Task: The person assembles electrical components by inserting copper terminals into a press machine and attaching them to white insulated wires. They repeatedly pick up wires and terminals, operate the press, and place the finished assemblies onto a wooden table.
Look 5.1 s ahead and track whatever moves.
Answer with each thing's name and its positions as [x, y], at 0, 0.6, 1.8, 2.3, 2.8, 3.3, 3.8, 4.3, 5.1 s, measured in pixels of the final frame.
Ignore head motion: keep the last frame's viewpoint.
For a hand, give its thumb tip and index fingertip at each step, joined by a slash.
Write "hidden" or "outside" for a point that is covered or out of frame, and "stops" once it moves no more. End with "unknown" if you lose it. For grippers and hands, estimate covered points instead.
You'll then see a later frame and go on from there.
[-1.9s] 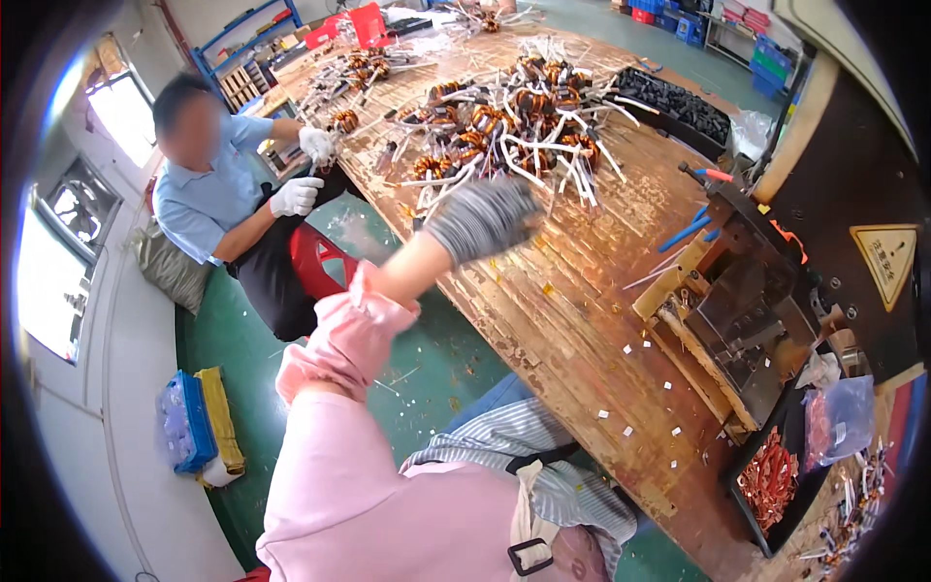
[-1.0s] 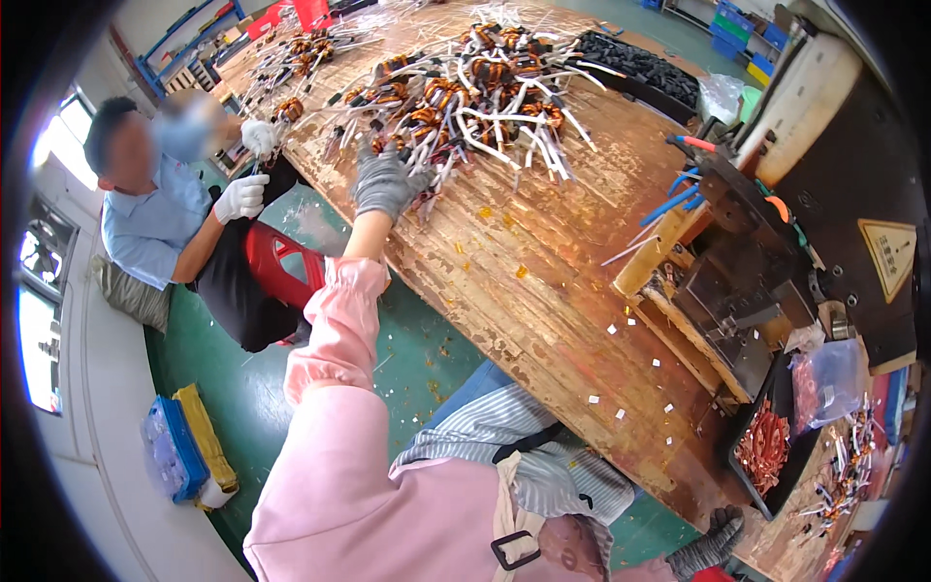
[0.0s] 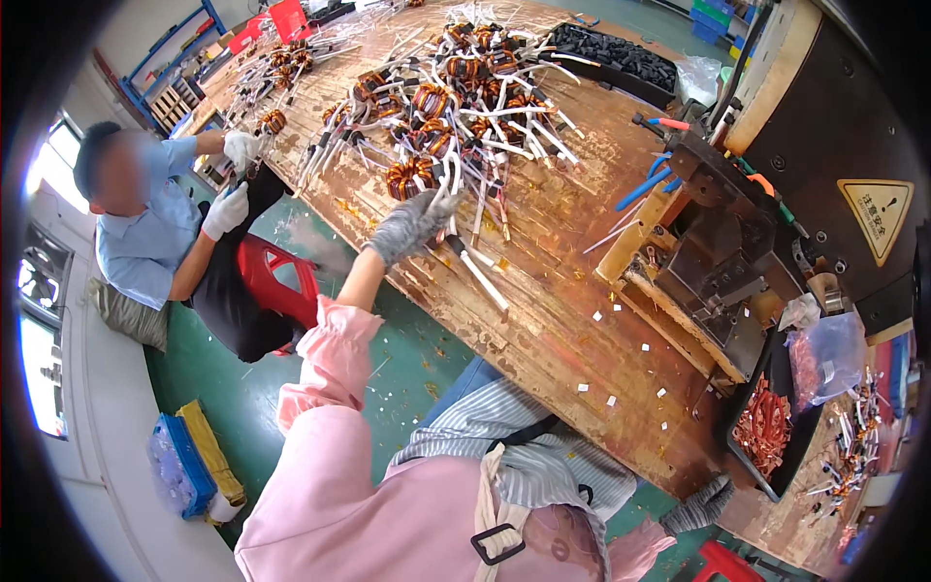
copper toroidal coil with white leads: [410, 178] [413, 150] [495, 308] [542, 312] [558, 270] [454, 250] [495, 355] [562, 420] [541, 303]
left hand: [455, 197]/[447, 206] [411, 191]/[432, 161] [511, 319]/[549, 303] [550, 331]/[568, 316] [547, 249]/[651, 224] [415, 277]/[475, 263] [504, 386]/[521, 313] [531, 437]/[581, 390] [536, 315]/[582, 299]
right hand: [721, 481]/[718, 476] [716, 473]/[718, 470] [603, 441]/[669, 396] [605, 406]/[630, 406] [606, 422]/[628, 412] [524, 401]/[548, 376] [589, 476]/[629, 459] [638, 479]/[691, 446] [579, 405]/[590, 362]

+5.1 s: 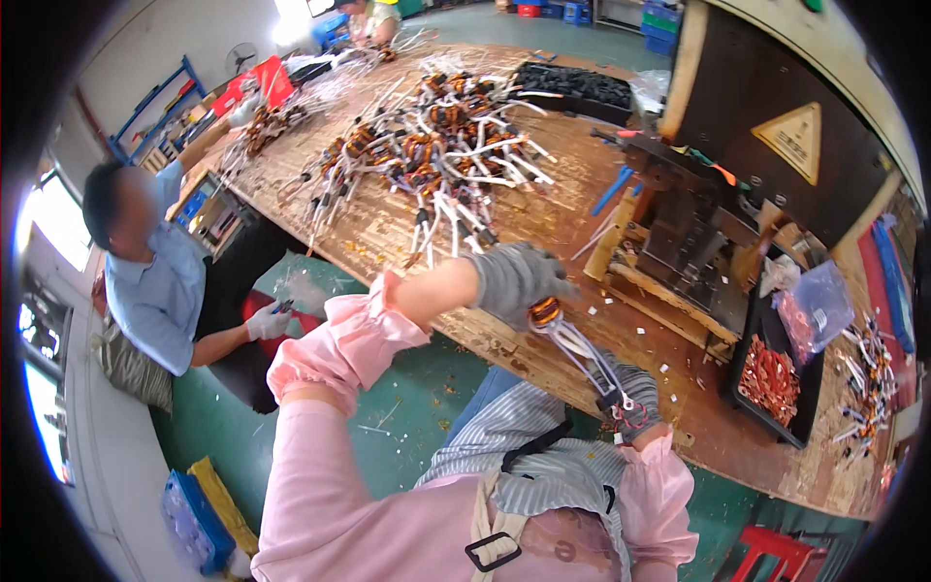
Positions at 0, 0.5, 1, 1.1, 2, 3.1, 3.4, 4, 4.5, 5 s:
copper toroidal coil with white leads: [541, 307] [537, 295] [526, 295] [523, 294] [522, 291] [527, 291] [521, 289] [525, 288] [540, 292] [547, 295]
red-handled scissors: [767, 375] [767, 375] [767, 375] [767, 375] [767, 375] [773, 362] [786, 299] [765, 291] stops
left hand: [538, 316]/[575, 294] [569, 348]/[571, 338] [559, 353]/[565, 342] [556, 355]/[566, 342] [569, 406]/[596, 386] [586, 374]/[592, 363] [583, 374]/[591, 365] [597, 367]/[606, 359] [615, 368]/[618, 360] [620, 368]/[617, 356]
right hand: [592, 397]/[594, 356] [610, 378]/[612, 362] [621, 400]/[622, 391] [627, 400]/[618, 413] [580, 387]/[580, 375] [765, 357]/[768, 355] [785, 304]/[790, 308] [741, 330]/[743, 317] [810, 416]/[813, 406] [735, 319]/[738, 316]

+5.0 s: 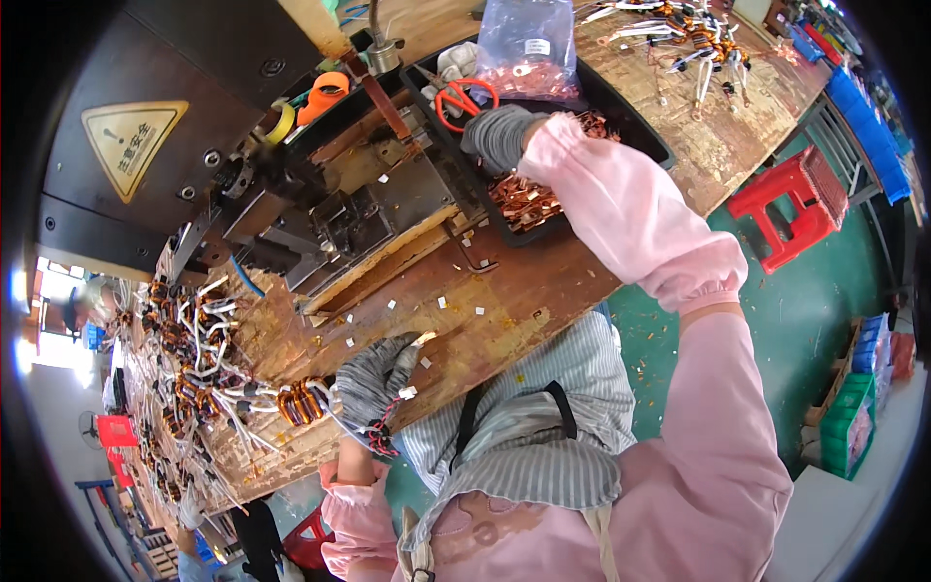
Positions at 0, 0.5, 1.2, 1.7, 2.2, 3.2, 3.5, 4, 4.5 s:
copper toroidal coil with white leads: [303, 402] [299, 399] [297, 396] [298, 397] [297, 390] [296, 402] [267, 418] [249, 394] [235, 387]
copper ring terminal: hidden hidden [444, 319] [438, 319] [432, 324] [438, 339] [440, 344] [400, 303] [370, 282]
left hand: [413, 355]/[408, 341] [412, 347]/[407, 332] [409, 349]/[406, 327] [410, 351]/[407, 328] [411, 353]/[408, 323] [280, 396]/[266, 381] [258, 409]/[250, 402] [241, 400]/[230, 372] [232, 398]/[218, 364]
right hand: [473, 154]/[476, 145] [476, 127]/[462, 129] [453, 312]/[450, 304] [443, 311]/[436, 301] [432, 330]/[436, 324] [453, 353]/[450, 347] [458, 345]/[443, 329] [419, 298]/[404, 281] [389, 272]/[372, 257]

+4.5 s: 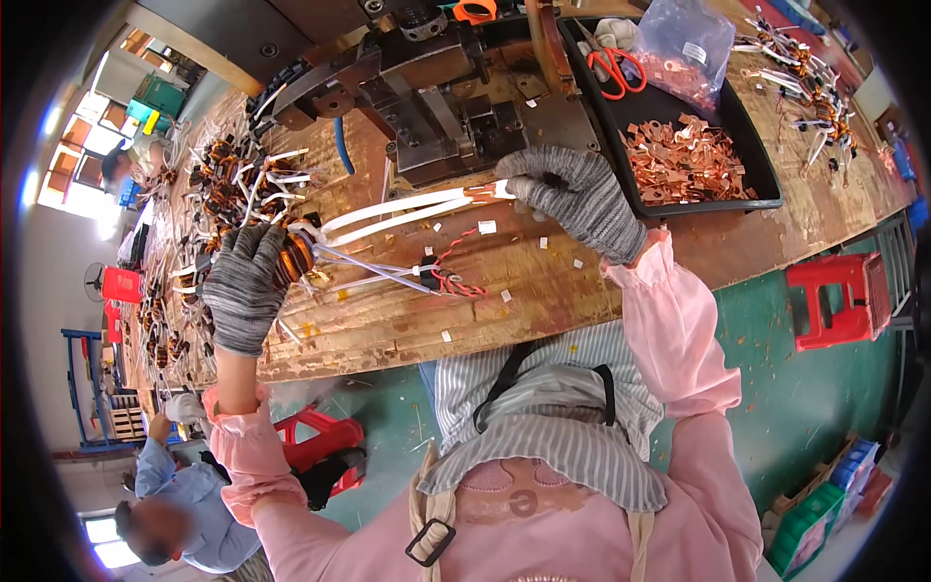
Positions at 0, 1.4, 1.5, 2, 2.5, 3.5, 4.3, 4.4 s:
copper toroidal coil with white leads: [291, 253] [337, 274] [339, 273] [333, 278] [340, 280] [344, 276] [344, 267] [344, 263]
copper ring terminal: [492, 191] [521, 242] [522, 240] [519, 236] [518, 245] [520, 253] [524, 239] [525, 235]
left hand: [275, 269]/[275, 227] [386, 288]/[411, 257] [385, 284]/[414, 253] [405, 294]/[439, 274] [395, 285]/[417, 252] [393, 289]/[429, 263] [355, 292]/[378, 247] [352, 287]/[376, 241]
right hand: [517, 188]/[503, 168] [536, 238]/[527, 231] [537, 236]/[529, 228] [529, 228]/[518, 220] [531, 244]/[525, 239] [522, 260]/[520, 241] [532, 240]/[530, 230] [534, 235]/[530, 224]

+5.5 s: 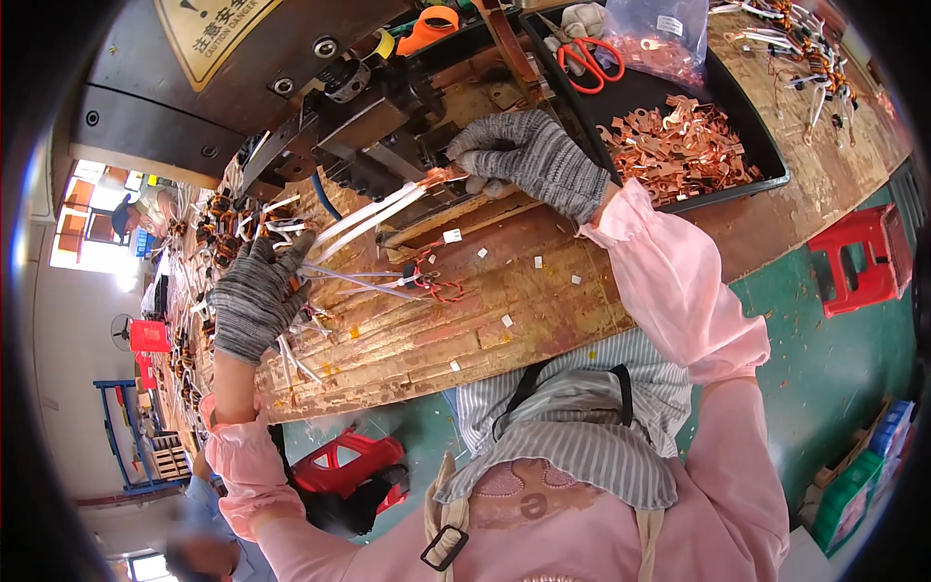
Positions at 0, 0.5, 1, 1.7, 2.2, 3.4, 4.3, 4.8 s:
copper toroidal coil with white leads: [285, 271] [279, 270] [281, 269] [283, 269] [272, 297] [875, 187] hidden hidden
copper ring terminal: [444, 176] [436, 169] [437, 165] [440, 162] [460, 203] hidden hidden hidden
left hand: [300, 289]/[305, 232] [295, 293]/[296, 232] [294, 286]/[299, 232] [294, 284]/[299, 228] [284, 312]/[291, 258] [453, 346]/[461, 326] [408, 343]/[404, 323] [208, 320]/[199, 307]
right hand: [464, 158]/[453, 154] [448, 154]/[437, 151] [448, 150]/[443, 147] [563, 128]/[551, 130] [618, 175]/[590, 180] [851, 228]/[837, 240] [847, 187]/[841, 174] [663, 278]/[658, 263]

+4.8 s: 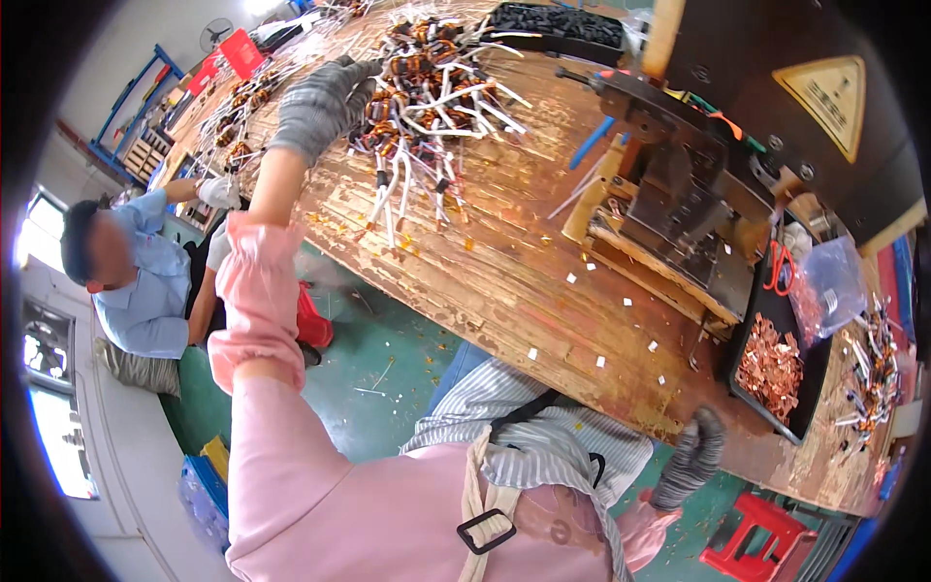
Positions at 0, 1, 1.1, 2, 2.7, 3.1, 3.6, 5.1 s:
copper toroidal coil with white leads: hidden [370, 110] [370, 113] [326, 132] [385, 131] [391, 150] [404, 161] [566, 264]
left hand: [368, 93]/[372, 74] [380, 154]/[388, 132] [371, 151]/[378, 131] [309, 162]/[309, 147] [389, 146]/[387, 122] [394, 175]/[397, 150] [315, 182]/[321, 176] [484, 307]/[511, 263]
right hand: [695, 429]/[703, 417] [663, 400]/[665, 390] [660, 399]/[664, 390] [667, 400]/[671, 390] [594, 323]/[593, 313] [423, 163]/[436, 171] [395, 193]/[408, 185] [572, 327]/[576, 275]

